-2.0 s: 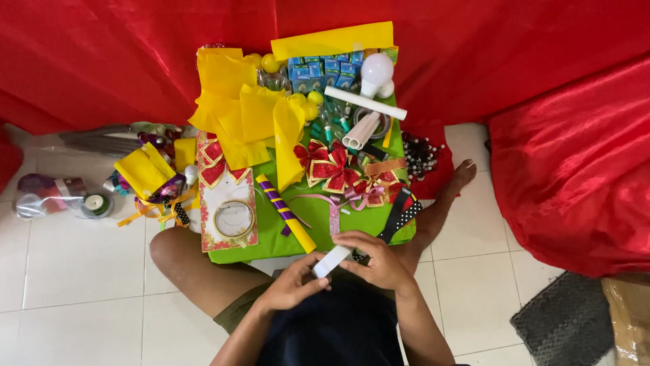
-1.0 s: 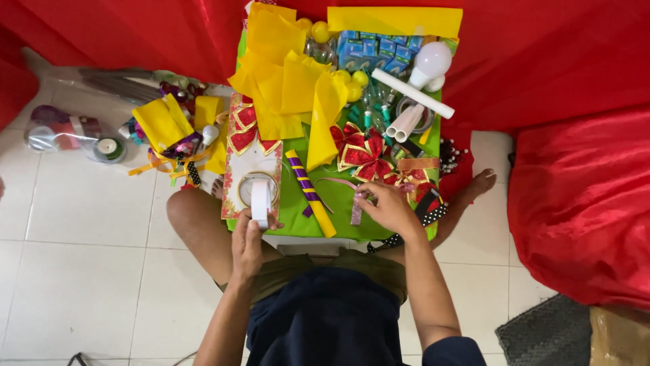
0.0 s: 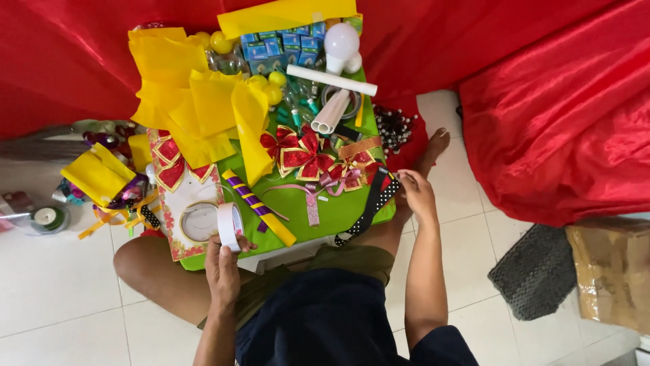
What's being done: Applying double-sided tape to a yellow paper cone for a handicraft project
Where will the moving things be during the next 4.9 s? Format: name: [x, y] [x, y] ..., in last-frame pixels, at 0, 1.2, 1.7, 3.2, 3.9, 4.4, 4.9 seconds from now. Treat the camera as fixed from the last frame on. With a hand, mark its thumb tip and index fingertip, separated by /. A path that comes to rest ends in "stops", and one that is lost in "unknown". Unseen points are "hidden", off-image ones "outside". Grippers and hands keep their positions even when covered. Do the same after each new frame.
white double-sided tape roll: [230, 227] [237, 225] [237, 227] [235, 228] [256, 219] stops
black utility knife with yellow end: hidden hidden hidden [419, 178] [357, 225] [316, 224] [313, 239]
left hand: [225, 248]/[237, 239] [231, 245]/[243, 236] [231, 247]/[242, 240] [231, 248]/[244, 241] [245, 233]/[268, 228] [251, 228]/[260, 228] [256, 236]/[264, 230]
right hand: [402, 175]/[398, 171] [396, 178]/[394, 170] [396, 187]/[394, 179] [447, 186]/[443, 184] [366, 245]/[350, 224] [328, 245]/[315, 234] [320, 251]/[315, 241]

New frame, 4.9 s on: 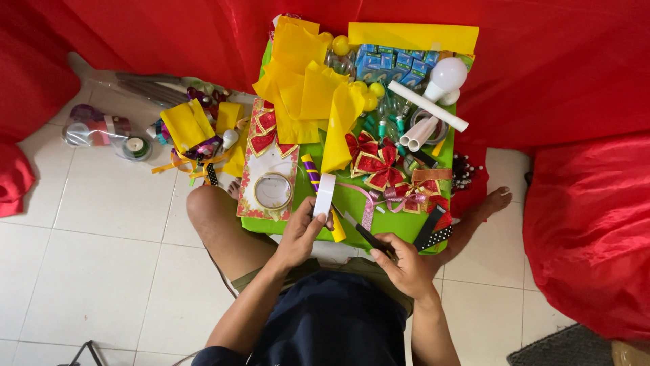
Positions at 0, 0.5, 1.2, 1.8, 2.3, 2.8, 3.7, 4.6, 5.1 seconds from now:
left hand: [323, 214]/[330, 211] [324, 223]/[336, 212] [326, 228]/[339, 211] [326, 224]/[337, 211] [333, 228]/[341, 223] [329, 232]/[339, 217] [333, 231]/[342, 216] [332, 228]/[341, 211] [333, 230]/[341, 210]
right hand: [372, 250]/[370, 240] [380, 249]/[369, 241] [385, 241]/[368, 237] [379, 255]/[377, 243] [374, 257]/[375, 243] [370, 251]/[368, 240] [365, 244]/[364, 234] stops

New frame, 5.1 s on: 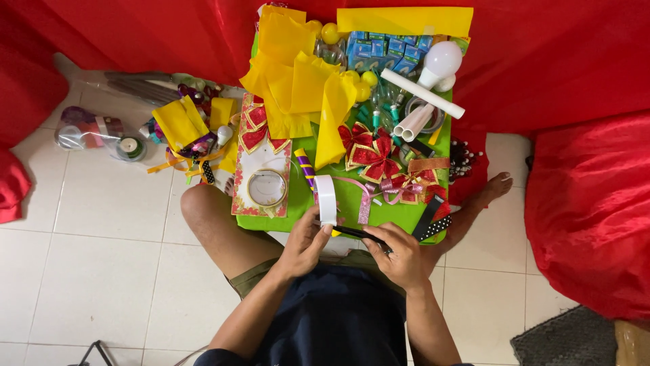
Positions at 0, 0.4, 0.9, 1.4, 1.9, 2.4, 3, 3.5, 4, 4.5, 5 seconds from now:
white double-sided tape roll: [326, 200] [326, 199] [323, 199] [322, 198] [321, 199] [323, 199] [318, 196] [243, 180] [258, 187] [266, 182] [266, 183]
black utility knife with yellow end: [362, 234] [362, 233] [360, 231] [360, 231] [358, 231] [359, 231] [367, 230] [403, 211] [394, 204] [380, 210] [362, 205]
small piece of white tape: hidden hidden hidden hidden hidden hidden hidden [388, 187] [370, 187] [354, 187] [339, 186]
left hand: [328, 227]/[336, 206] [326, 224]/[334, 202] [326, 224]/[331, 201] [324, 224]/[332, 202] [324, 222]/[331, 201] [325, 223]/[332, 203] [321, 220]/[328, 201] [261, 203]/[250, 180] [285, 216]/[275, 190] [292, 206]/[281, 185] [297, 208]/[295, 191]
right hand: [363, 238]/[360, 227] [365, 236]/[362, 226] [365, 235]/[363, 226] [361, 235]/[361, 226] [361, 235]/[359, 225] [363, 235]/[362, 227] [370, 236]/[370, 227] [405, 223]/[410, 216] [394, 212]/[399, 205] [380, 217]/[383, 209] [365, 215]/[369, 207]

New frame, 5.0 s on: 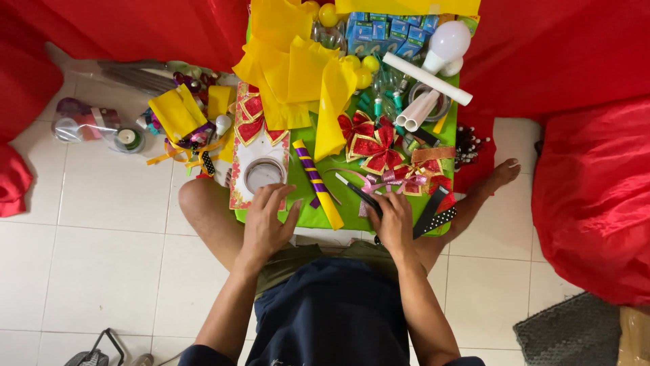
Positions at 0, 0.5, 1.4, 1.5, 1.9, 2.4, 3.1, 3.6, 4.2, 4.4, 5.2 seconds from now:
black utility knife with yellow end: [365, 197] [363, 200] [363, 200] [363, 200] [363, 200] [363, 200] [363, 200] [363, 200] [358, 199] [360, 199] [373, 215]
small piece of white tape: [341, 178] [337, 193] [326, 229] [327, 229] [329, 229] [329, 228] [334, 244] [327, 231] [319, 217] [319, 214] [342, 219]
left hand: [297, 203]/[295, 186] [310, 214]/[307, 210] [325, 228]/[319, 234] [326, 229]/[320, 235] [326, 232]/[321, 235] [322, 228]/[324, 221] [333, 250]/[333, 243] [302, 204]/[313, 203] [322, 221]/[319, 216] [321, 219]/[317, 213] [341, 221]/[342, 220]
right hand: [367, 208]/[372, 199] [343, 226]/[341, 217] [327, 232]/[330, 229] [327, 232]/[330, 230] [331, 231]/[333, 230] [340, 230]/[341, 229] [335, 246]/[334, 238] [338, 232]/[335, 226] [368, 211]/[367, 203] [369, 209]/[368, 202] [370, 227]/[365, 211]

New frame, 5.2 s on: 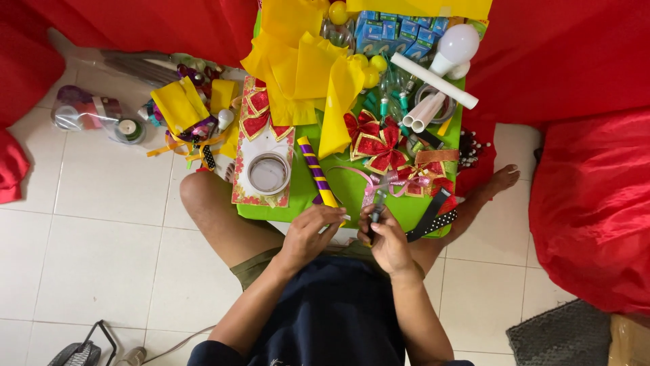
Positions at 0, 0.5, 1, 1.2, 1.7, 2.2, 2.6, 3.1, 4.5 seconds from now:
black utility knife with yellow end: [376, 213] [391, 215] [394, 214] [394, 214] [394, 215] [377, 230] [369, 240] [365, 248] [365, 224]
small piece of white tape: [345, 217] [350, 216] [353, 215] [352, 215] [352, 214] [352, 212] [353, 213] [351, 215] [325, 204]
left hand: [344, 218]/[346, 217] [347, 218]/[349, 220] [348, 220]/[342, 211] [345, 219]/[338, 215] [347, 218]/[339, 218] [347, 218]/[338, 219] [350, 220]/[341, 220] [351, 222]/[340, 221] [322, 204]/[311, 205]
right hand: [371, 226]/[367, 210] [354, 221]/[367, 217] [358, 218]/[370, 216] [357, 217]/[370, 217] [356, 217]/[369, 218] [354, 215]/[364, 220] [352, 215]/[362, 216] [357, 224]/[364, 219] [358, 233]/[360, 220]

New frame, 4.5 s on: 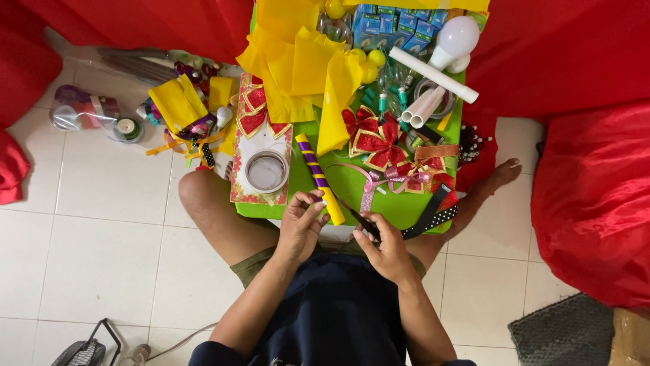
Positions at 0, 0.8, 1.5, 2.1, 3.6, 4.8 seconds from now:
black utility knife with yellow end: [364, 223] [356, 225] [354, 224] [349, 221] [339, 224] [336, 223]
right hand: [357, 232]/[359, 219] [359, 233]/[360, 222] [357, 231]/[359, 220] [350, 229]/[352, 218] [337, 231]/[338, 227] [334, 230]/[335, 225]

